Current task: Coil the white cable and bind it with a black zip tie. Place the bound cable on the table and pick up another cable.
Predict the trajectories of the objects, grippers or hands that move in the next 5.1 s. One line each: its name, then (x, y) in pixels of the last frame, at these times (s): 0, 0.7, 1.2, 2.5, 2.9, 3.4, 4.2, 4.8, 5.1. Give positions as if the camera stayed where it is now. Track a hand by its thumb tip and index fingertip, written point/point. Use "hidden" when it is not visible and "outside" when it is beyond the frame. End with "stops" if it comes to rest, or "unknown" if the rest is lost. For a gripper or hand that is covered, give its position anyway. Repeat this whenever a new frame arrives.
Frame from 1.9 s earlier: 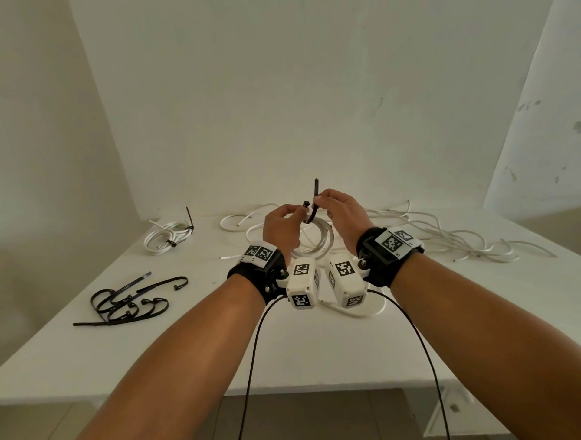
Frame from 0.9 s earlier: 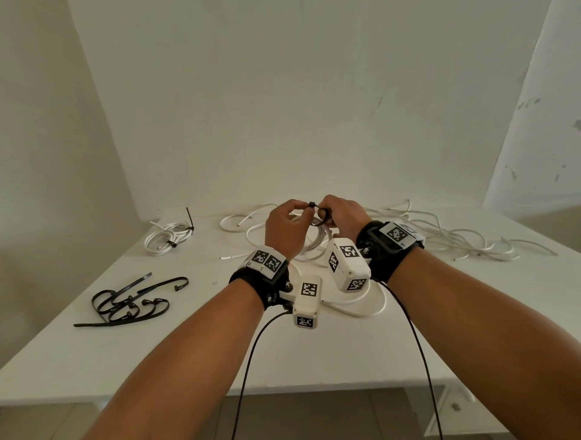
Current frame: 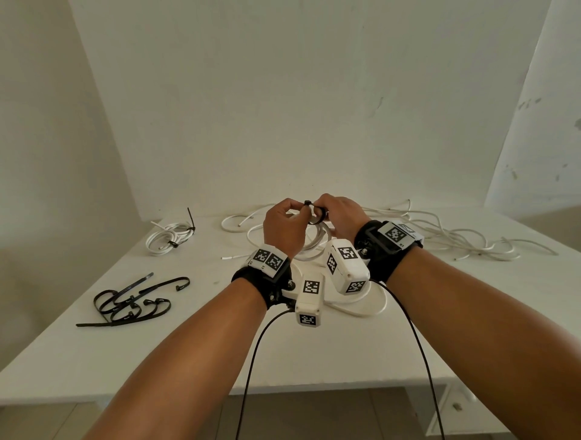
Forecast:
white cable: (315, 240) (312, 251) (300, 263) (230, 266) (171, 247) (165, 227) (167, 228) (163, 233) (163, 233)
black zip tie: (316, 212) (311, 221) (301, 221) (227, 242) (162, 222) (159, 205) (163, 216) stops
white cable: (371, 313) (371, 313) (371, 313) (371, 313) (371, 313) (371, 313) (371, 313) (371, 313) (279, 256)
left hand: (306, 206)/(308, 213) (309, 219)/(311, 224) (301, 225)/(306, 236) (229, 231)/(234, 247) (162, 231)/(172, 227) (160, 228)/(168, 219) (161, 236)/(167, 235) (243, 246)/(248, 240) (243, 258)/(248, 252)
right hand: (317, 204)/(317, 215) (307, 204)/(306, 215) (299, 204)/(300, 213) (250, 234)/(243, 248) (209, 291)/(231, 267) (206, 290)/(236, 257) (208, 292)/(235, 257) (272, 277)/(306, 257) (272, 300)/(315, 255)

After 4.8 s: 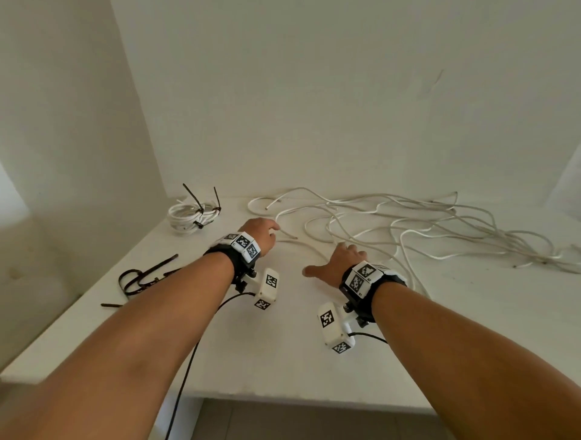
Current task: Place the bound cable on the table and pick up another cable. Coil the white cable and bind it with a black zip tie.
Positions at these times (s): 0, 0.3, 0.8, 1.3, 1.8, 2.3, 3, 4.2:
white cable: (309, 247) (314, 251) (315, 242) (321, 224) (334, 235) (342, 240) (334, 206) (341, 223)
left hand: (273, 234)/(278, 227) (272, 246)/(277, 239) (271, 241)/(273, 247) (327, 197)/(343, 202) (339, 219)/(333, 234) (330, 238)/(317, 253) (335, 193)/(355, 206) (334, 211)/(336, 234)
right hand: (304, 272)/(341, 251) (304, 297)/(352, 250) (328, 273)/(340, 272) (323, 252)/(319, 265) (337, 259)/(334, 268) (355, 239)/(360, 242) (345, 210)/(337, 229) (339, 226)/(351, 223)

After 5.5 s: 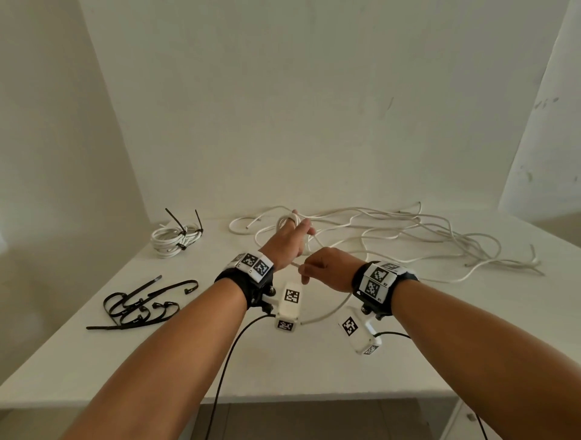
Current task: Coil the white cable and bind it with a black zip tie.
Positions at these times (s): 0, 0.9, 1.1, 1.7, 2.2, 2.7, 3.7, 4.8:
white cable: (294, 232) (304, 249) (308, 235) (295, 215) (309, 248) (310, 243) (299, 217) (314, 245)
left hand: (309, 217)/(314, 233) (304, 242)/(290, 263) (310, 217)/(329, 233) (310, 220)/(313, 211) (315, 245)/(308, 269) (305, 228)/(294, 247) (317, 222)/(311, 236) (309, 209)/(305, 237)
right hand: (300, 265)/(303, 281) (332, 240)/(333, 247) (320, 241)/(319, 258) (302, 265)/(299, 277) (311, 255)/(317, 258) (329, 228)/(332, 236) (312, 255)/(314, 267) (315, 223)/(306, 219)

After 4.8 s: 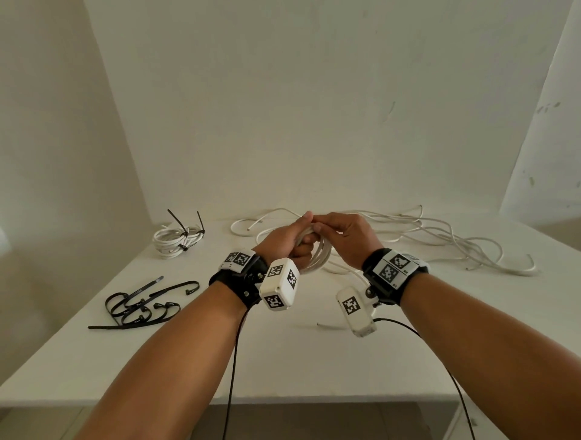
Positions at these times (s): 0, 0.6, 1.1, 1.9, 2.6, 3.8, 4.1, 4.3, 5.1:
white cable: (315, 248) (292, 241) (242, 251) (139, 270) (212, 283) (304, 290) (310, 278) (315, 275) (328, 280)
black zip tie: (173, 287) (173, 287) (173, 287) (168, 288) (236, 251) (300, 276) (300, 256) (304, 259) (321, 245)
left hand: (310, 212)/(306, 239) (281, 210)/(290, 227) (230, 222)/(231, 239) (126, 244)/(128, 260) (223, 252)/(216, 267) (311, 261)/(300, 265) (299, 249)/(300, 261) (299, 244)/(302, 251) (318, 246)/(317, 256)
right hand: (316, 226)/(307, 221) (296, 215)/(291, 211) (240, 239)/(239, 228) (185, 283)/(198, 278) (248, 243)/(246, 248) (313, 253)/(311, 260) (310, 269)/(304, 248) (312, 282)/(300, 261) (319, 241)/(320, 240)

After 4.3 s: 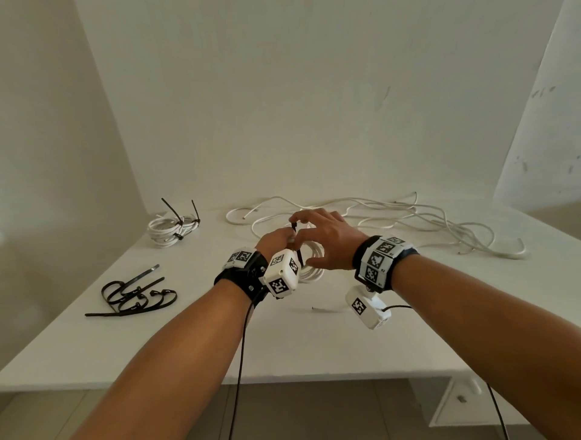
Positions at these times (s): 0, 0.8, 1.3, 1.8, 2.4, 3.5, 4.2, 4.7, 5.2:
white cable: (310, 260) (322, 264) (325, 250) (324, 252) (314, 257) (311, 262) (282, 266) (202, 234) (177, 199)
black zip tie: (298, 243) (314, 229) (327, 216) (318, 230) (322, 231) (312, 225) (283, 215) (194, 202) (181, 176)
left hand: (293, 230)/(297, 237) (312, 232)/(311, 241) (318, 219)/(320, 226) (312, 227)/(308, 232) (317, 221)/(317, 229) (312, 225)/(319, 234) (281, 221)/(284, 236) (188, 219)/(203, 215) (176, 191)/(182, 185)
right hand: (307, 266)/(294, 247) (313, 227)/(314, 226) (331, 202)/(329, 206) (319, 217)/(318, 221) (324, 218)/(325, 227) (309, 199)/(312, 212) (277, 203)/(279, 218) (235, 271)/(248, 265) (207, 288)/(240, 247)

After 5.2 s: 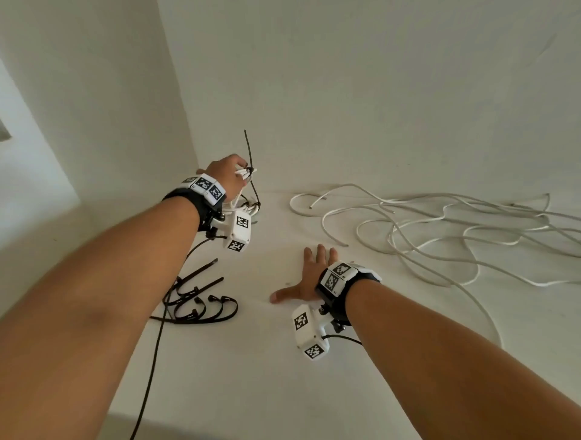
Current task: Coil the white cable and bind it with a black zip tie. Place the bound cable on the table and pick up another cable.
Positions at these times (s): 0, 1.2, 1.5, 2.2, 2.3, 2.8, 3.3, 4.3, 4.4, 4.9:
white cable: (241, 183) (249, 208) (239, 212) stops
black zip tie: (249, 156) (270, 206) (272, 211) (277, 224) stops
white cable: (404, 240) (404, 240) (404, 240) (409, 244) (409, 243) (387, 195) (425, 228) (407, 269) (414, 271) (417, 262)
left hand: (241, 174)/(248, 166) (249, 207)/(255, 210) (301, 204)/(301, 210) (322, 222)/(327, 233) (322, 213)/(331, 215) (354, 181)/(359, 201) (428, 194)/(423, 231) (411, 229)/(407, 251) (406, 264)/(409, 276) (420, 242)/(420, 274)
right hand: (272, 300)/(310, 248) (279, 301)/(309, 248) (311, 310)/(348, 256) (316, 313)/(350, 258) (325, 311)/(357, 260) (396, 211)/(394, 172) (403, 194)/(401, 190) (400, 278)/(397, 284) (407, 285)/(417, 290) (423, 262)/(430, 260)

